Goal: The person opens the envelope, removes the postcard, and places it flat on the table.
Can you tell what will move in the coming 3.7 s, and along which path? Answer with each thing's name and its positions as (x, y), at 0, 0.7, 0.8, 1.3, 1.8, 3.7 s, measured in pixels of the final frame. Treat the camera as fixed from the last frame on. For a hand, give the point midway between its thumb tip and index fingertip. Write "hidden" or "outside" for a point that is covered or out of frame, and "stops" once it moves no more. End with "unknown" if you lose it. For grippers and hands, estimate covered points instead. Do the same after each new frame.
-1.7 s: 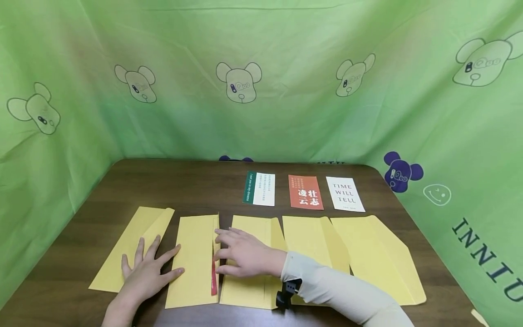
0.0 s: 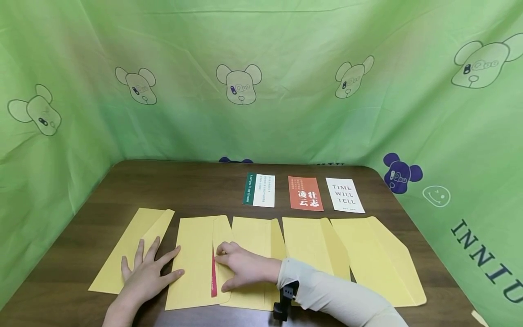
red postcard with white characters: (214, 275) (214, 275) (214, 275) (212, 274) (212, 272) (212, 265)
right hand: (232, 273) (231, 266) (231, 266) (227, 265) stops

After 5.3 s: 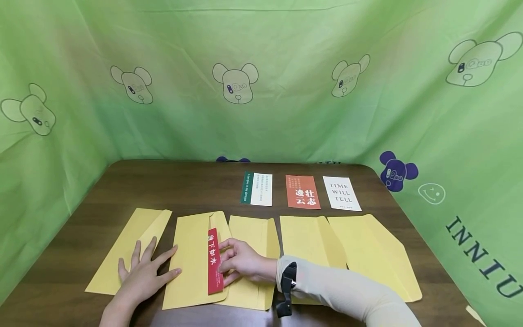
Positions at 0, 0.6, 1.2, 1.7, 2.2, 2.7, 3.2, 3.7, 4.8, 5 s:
red postcard with white characters: (214, 262) (218, 260) (221, 259) (224, 258) (229, 254) (234, 250) (235, 246) (232, 242) (217, 224) (215, 218)
right hand: (230, 259) (238, 256) (245, 251) (250, 249) (254, 246) (262, 242) (264, 238) (260, 235) (246, 219) (245, 214)

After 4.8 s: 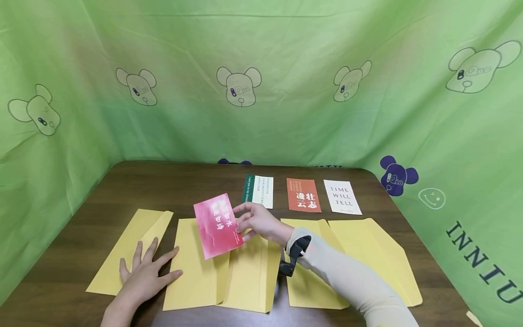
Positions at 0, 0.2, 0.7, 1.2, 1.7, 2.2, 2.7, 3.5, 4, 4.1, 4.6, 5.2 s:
red postcard with white characters: (218, 225) (216, 220) (211, 206) (205, 199) (208, 191) (213, 182) (214, 182) (216, 188) stops
right hand: (248, 221) (246, 215) (241, 205) (235, 198) (237, 192) (242, 185) (242, 185) (239, 192) (242, 191) (242, 190) (245, 186) (246, 186)

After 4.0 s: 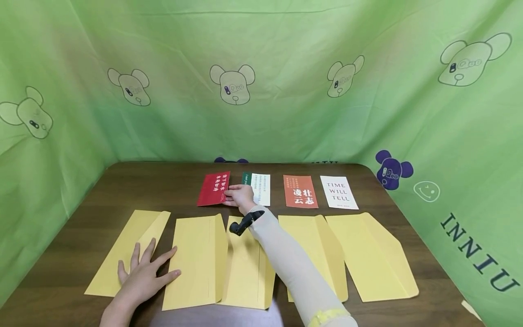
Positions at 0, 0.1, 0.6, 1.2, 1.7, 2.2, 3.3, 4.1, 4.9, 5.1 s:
right hand: (239, 189) (239, 188) (242, 184) (243, 184) (232, 188) (201, 212) (161, 251) (153, 270) (176, 267) (177, 268)

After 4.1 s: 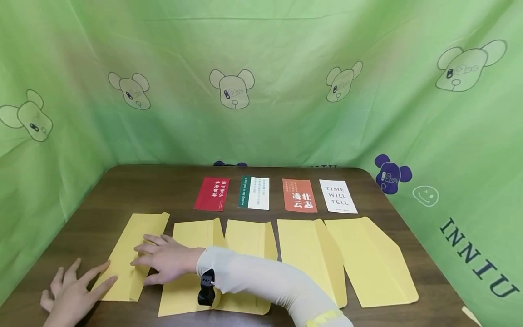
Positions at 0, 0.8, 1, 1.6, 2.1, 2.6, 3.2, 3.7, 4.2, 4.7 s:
right hand: (151, 274) (175, 271) (175, 272) (169, 259) (168, 249) (167, 242) (170, 233) (168, 230) (173, 222) (174, 220)

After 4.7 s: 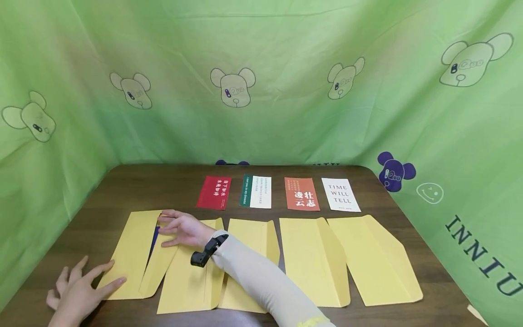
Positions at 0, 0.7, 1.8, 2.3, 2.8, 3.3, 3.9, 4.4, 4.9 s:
blue postcard with white characters: (154, 239) (154, 239) hidden (152, 240) (152, 245) (151, 252) (152, 252) (153, 252) (156, 249)
right hand: (176, 219) (177, 223) (161, 257) (161, 257) (160, 257) (165, 251) (168, 248) (174, 246) (180, 242)

